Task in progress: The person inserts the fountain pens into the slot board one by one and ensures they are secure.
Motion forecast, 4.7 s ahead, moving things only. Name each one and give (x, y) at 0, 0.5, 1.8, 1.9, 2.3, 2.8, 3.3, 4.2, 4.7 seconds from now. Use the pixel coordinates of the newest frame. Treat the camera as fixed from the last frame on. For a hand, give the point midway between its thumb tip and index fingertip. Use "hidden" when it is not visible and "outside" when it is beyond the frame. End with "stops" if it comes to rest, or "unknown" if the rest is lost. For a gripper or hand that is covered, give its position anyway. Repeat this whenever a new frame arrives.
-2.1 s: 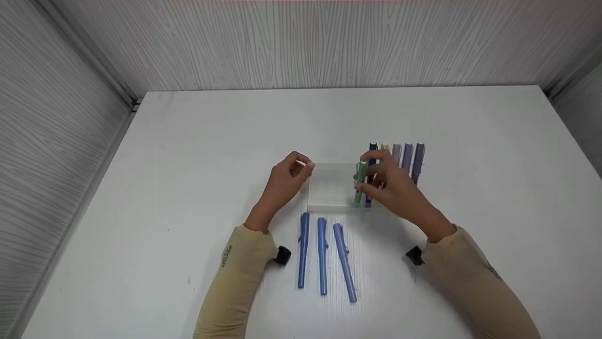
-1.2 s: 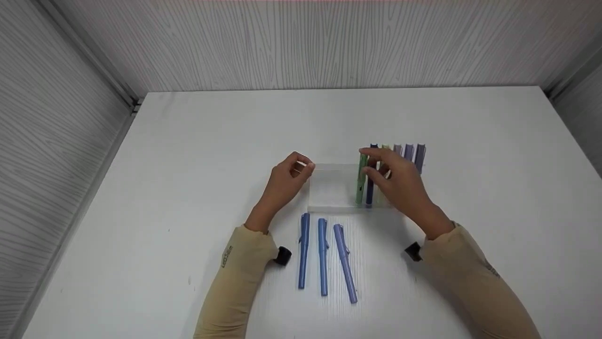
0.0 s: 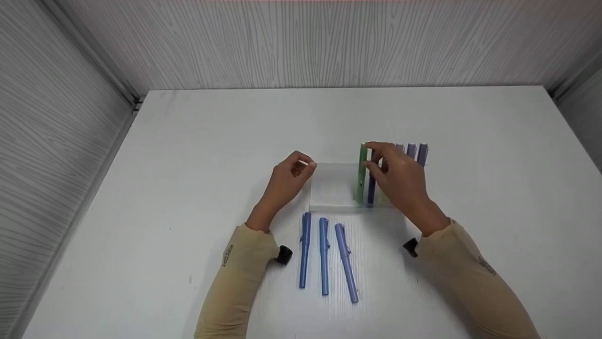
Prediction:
right hand: (361, 150) (358, 159) (346, 208) (344, 214) (341, 227) (339, 234) (339, 235) (338, 236) (342, 230)

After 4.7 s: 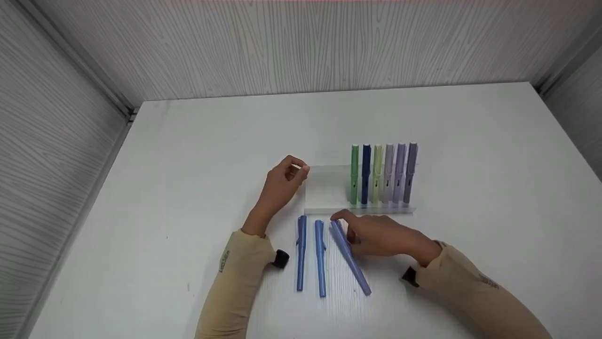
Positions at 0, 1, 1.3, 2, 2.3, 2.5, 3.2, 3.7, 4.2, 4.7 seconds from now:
periwinkle fountain pen: (351, 258) (350, 237) (348, 228) (348, 205) (347, 195) (348, 190) (346, 180) stops
right hand: (337, 232) (340, 208) (340, 203) (344, 186) (345, 177) (345, 174) (344, 165) stops

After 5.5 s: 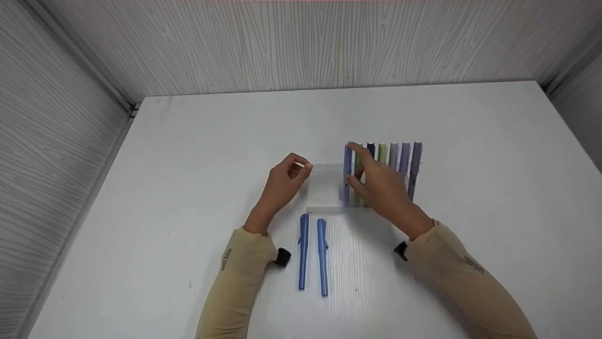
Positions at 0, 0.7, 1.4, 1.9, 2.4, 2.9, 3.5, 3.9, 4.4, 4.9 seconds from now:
light blue fountain pen: (323, 257) (323, 257) (323, 257) (323, 257) (323, 257) (322, 257) (322, 257) (324, 257) (327, 251) (329, 238)
right hand: (344, 156) (342, 169) (331, 199) (324, 217) (321, 229) (320, 230) (320, 230) (320, 229) (320, 222) (322, 208)

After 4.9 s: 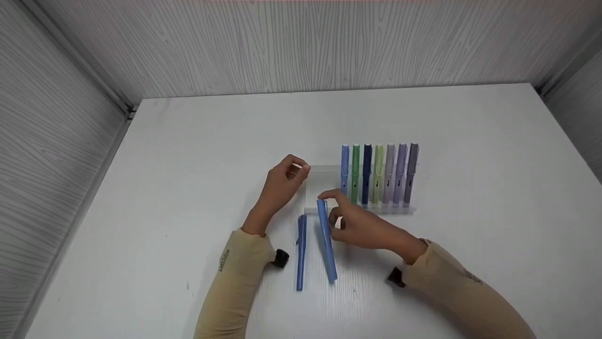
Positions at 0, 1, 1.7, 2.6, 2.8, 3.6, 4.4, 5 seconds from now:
light blue fountain pen: (326, 239) (333, 220) (335, 207) (336, 186) (335, 182) (336, 178) (335, 178) (333, 174)
right hand: (320, 209) (329, 190) (331, 182) (333, 168) (333, 165) (333, 161) stops

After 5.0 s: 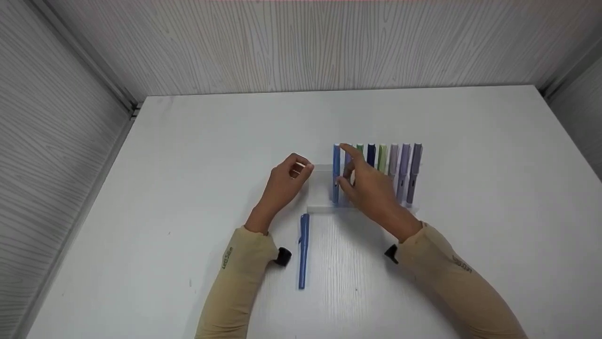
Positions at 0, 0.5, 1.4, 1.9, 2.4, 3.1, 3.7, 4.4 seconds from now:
steel blue fountain pen: (304, 250) (304, 250) (304, 250) (304, 250) (304, 250) (304, 253) (313, 257) (317, 248)
right hand: (335, 157) (333, 166) (312, 196) (303, 212) (299, 221) (298, 226) (300, 230) (301, 219)

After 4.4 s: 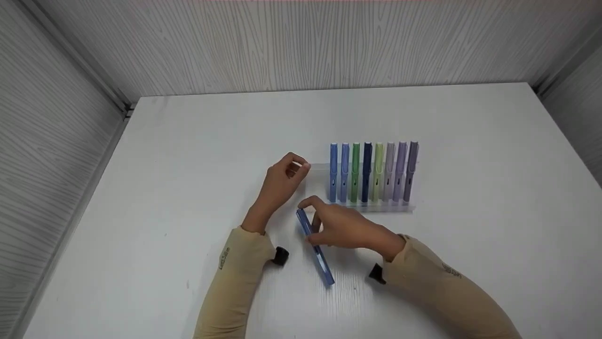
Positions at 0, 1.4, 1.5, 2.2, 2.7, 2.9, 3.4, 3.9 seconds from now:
steel blue fountain pen: (315, 248) (325, 175) stops
right hand: (299, 219) (321, 155) (321, 154) (323, 154) (319, 160) (319, 160) (319, 157) (320, 156)

